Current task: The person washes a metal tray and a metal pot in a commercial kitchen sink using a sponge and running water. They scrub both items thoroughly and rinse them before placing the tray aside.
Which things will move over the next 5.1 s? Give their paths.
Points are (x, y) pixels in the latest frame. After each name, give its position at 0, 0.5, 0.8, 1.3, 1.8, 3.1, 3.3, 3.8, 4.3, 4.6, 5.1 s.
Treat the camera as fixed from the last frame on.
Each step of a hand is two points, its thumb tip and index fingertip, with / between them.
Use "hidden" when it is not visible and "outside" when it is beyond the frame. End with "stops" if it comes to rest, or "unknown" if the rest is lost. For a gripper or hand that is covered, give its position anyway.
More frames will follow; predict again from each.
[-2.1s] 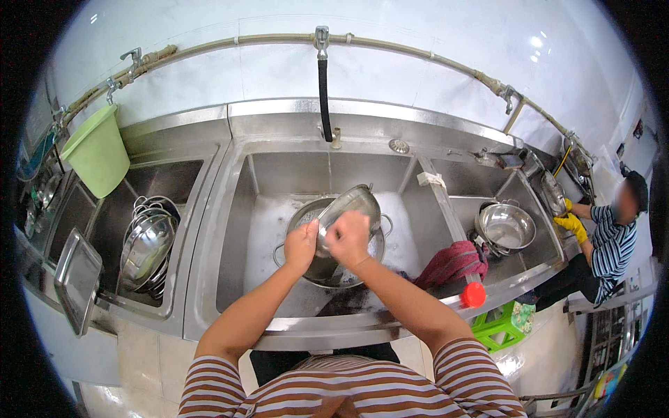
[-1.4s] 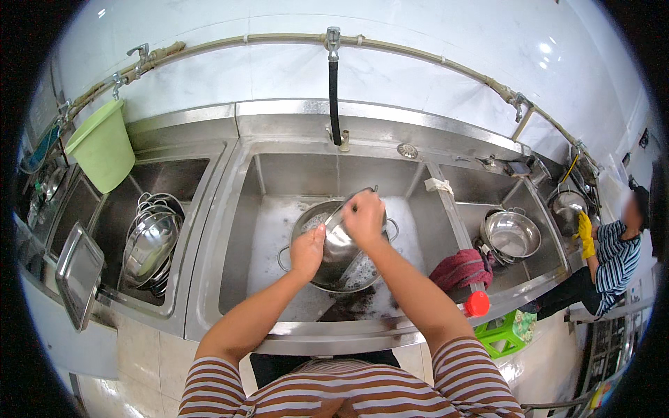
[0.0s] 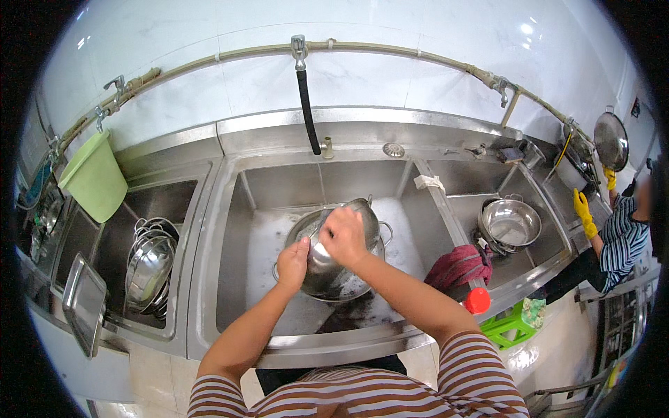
two-handled stainless steel pot: (340, 246) (322, 230) (312, 244) (315, 271) (315, 274) (327, 263) (328, 263) (329, 265) (331, 262) (328, 258) (327, 259)
steel wool scrubber: (325, 217) (307, 257) (329, 232) hidden hidden hidden hidden hidden hidden hidden hidden
left hand: (303, 239)/(307, 253) (283, 233)/(294, 241) (267, 237)/(278, 241) (261, 258)/(269, 263) (260, 266)/(266, 271) (323, 255)/(309, 231) (323, 248)/(310, 229) (318, 245)/(312, 229) (320, 248)/(314, 231) (318, 248)/(311, 231) (309, 250)/(310, 235)
right hand: (330, 222)/(335, 223) (310, 250)/(314, 249) (326, 235)/(331, 235) (334, 222)/(338, 221) (313, 232)/(318, 234) (344, 225)/(351, 223) (344, 245)/(348, 245) (325, 228)/(331, 227) (340, 217)/(345, 218) (341, 259)/(346, 258) (328, 262)/(333, 261)

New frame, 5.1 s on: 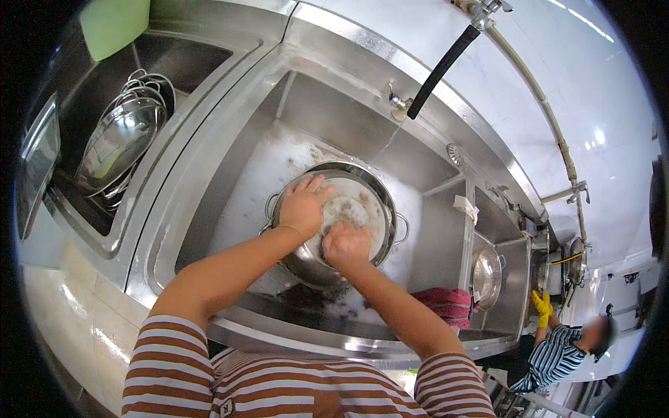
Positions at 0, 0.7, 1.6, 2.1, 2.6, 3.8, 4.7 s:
left hand: (321, 205)/(331, 189) (325, 205)/(334, 189) (324, 202)/(336, 187) (325, 202)/(337, 184) (324, 201)/(338, 183) (325, 200)/(337, 183) (313, 183)/(311, 171)
right hand: (334, 230)/(340, 231) (355, 236)/(361, 237) (326, 250)/(332, 251) (340, 251)/(345, 252) (361, 251)/(366, 250) (324, 254)/(328, 251) (365, 236)/(371, 237)

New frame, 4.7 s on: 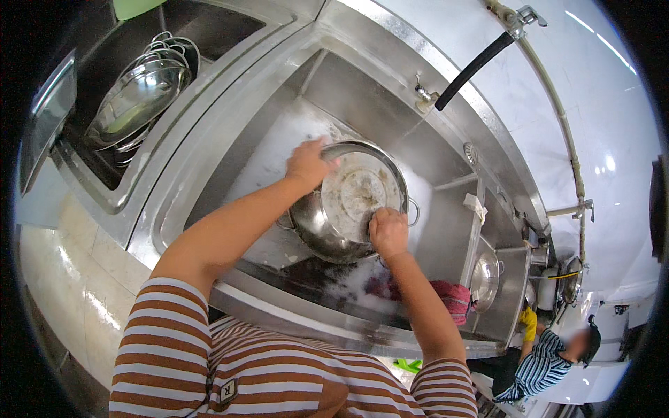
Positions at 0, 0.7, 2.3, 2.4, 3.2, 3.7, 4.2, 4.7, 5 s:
two-handled stainless steel pot: (345, 205) (332, 182) (326, 190) stops
left hand: (327, 160)/(325, 147) (300, 144)/(297, 162) (300, 143)/(286, 165) (302, 143)/(286, 165) (301, 142)/(283, 163) (287, 138)/(283, 159) (286, 139)/(280, 161) (286, 137)/(277, 160) (281, 142)/(277, 163)
right hand: (373, 218)/(378, 219) (350, 207)/(353, 210) (341, 153)/(344, 159) (349, 144)/(350, 150) (338, 144)/(340, 151) (345, 209)/(347, 214) (342, 192)/(343, 199) (350, 208)/(350, 213) (362, 134)/(362, 139)

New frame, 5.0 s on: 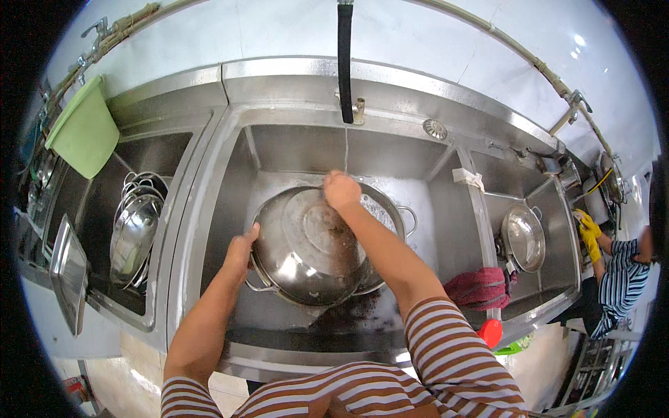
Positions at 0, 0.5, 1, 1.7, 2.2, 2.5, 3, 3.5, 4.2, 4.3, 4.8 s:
two-handled stainless steel pot: (310, 246) (289, 238) (322, 246) (321, 249) (304, 199) (306, 197) (326, 196) (354, 225) (350, 244) (349, 241) (332, 229)
steel wool scrubber: hidden hidden (303, 230) (345, 229) (358, 245) (385, 210) (397, 227) (408, 201) (378, 167) (376, 161) (353, 187)
left hand: (254, 225)/(263, 241) (244, 219)/(248, 235) (270, 223)/(277, 236) (272, 223)/(279, 236) (242, 209)/(254, 216) (237, 208)/(247, 214) (255, 210)/(269, 219) (268, 219)/(266, 204) (299, 239)/(306, 240) (302, 243)/(309, 240) (311, 247)/(315, 235)
right hand: (329, 177)/(333, 180) (375, 215)/(380, 207) (308, 240)/(300, 222) (345, 240)/(346, 219) (359, 251)/(355, 242) (381, 211)/(384, 202) (396, 198)/(382, 195) (397, 218)/(382, 199) (368, 185)/(368, 176) (364, 177)/(365, 167) (350, 188)/(351, 166)

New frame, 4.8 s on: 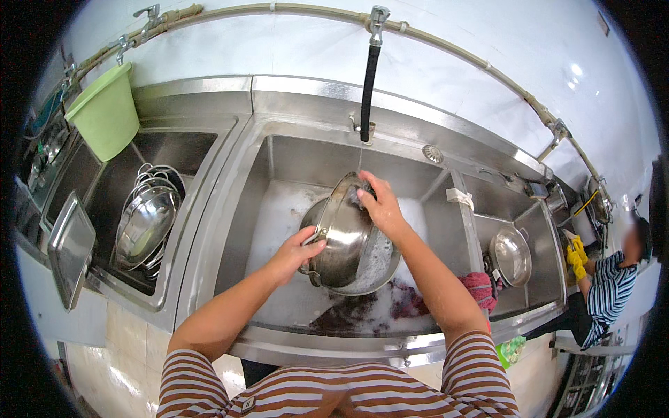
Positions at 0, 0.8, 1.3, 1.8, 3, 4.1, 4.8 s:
steel wool scrubber: (362, 194) (362, 212) (357, 218) (359, 191) (358, 193) (327, 245) (368, 198)
left hand: (323, 243)/(325, 235) (324, 239)/(325, 236) (332, 239)/(325, 238) (340, 247)/(330, 244) (340, 249)/(330, 244) (322, 245)/(320, 238) (330, 245)/(325, 243)
right hand: (360, 195)/(361, 178) (355, 220)/(364, 194) (355, 223)/(358, 202) (363, 197)/(362, 183) (362, 201)/(361, 184) (344, 246)/(330, 232) (367, 211)/(361, 194)

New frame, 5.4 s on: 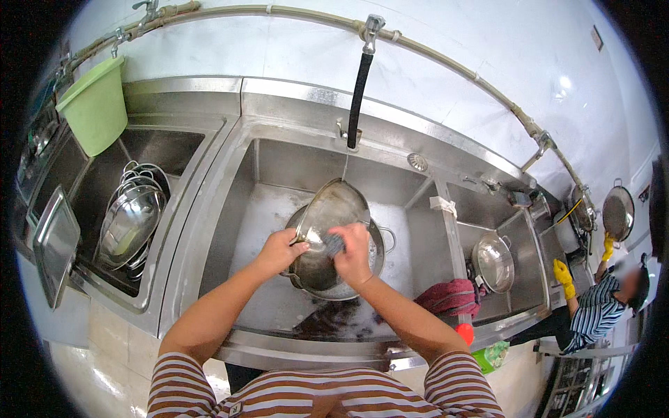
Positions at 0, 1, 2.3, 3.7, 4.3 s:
steel wool scrubber: (334, 245) (369, 205) (333, 228) (380, 215) (333, 209)
right hand: (340, 243)/(335, 232) (360, 214)/(365, 203) (337, 239)/(330, 224) (373, 214)/(375, 212) (332, 216)/(334, 198)

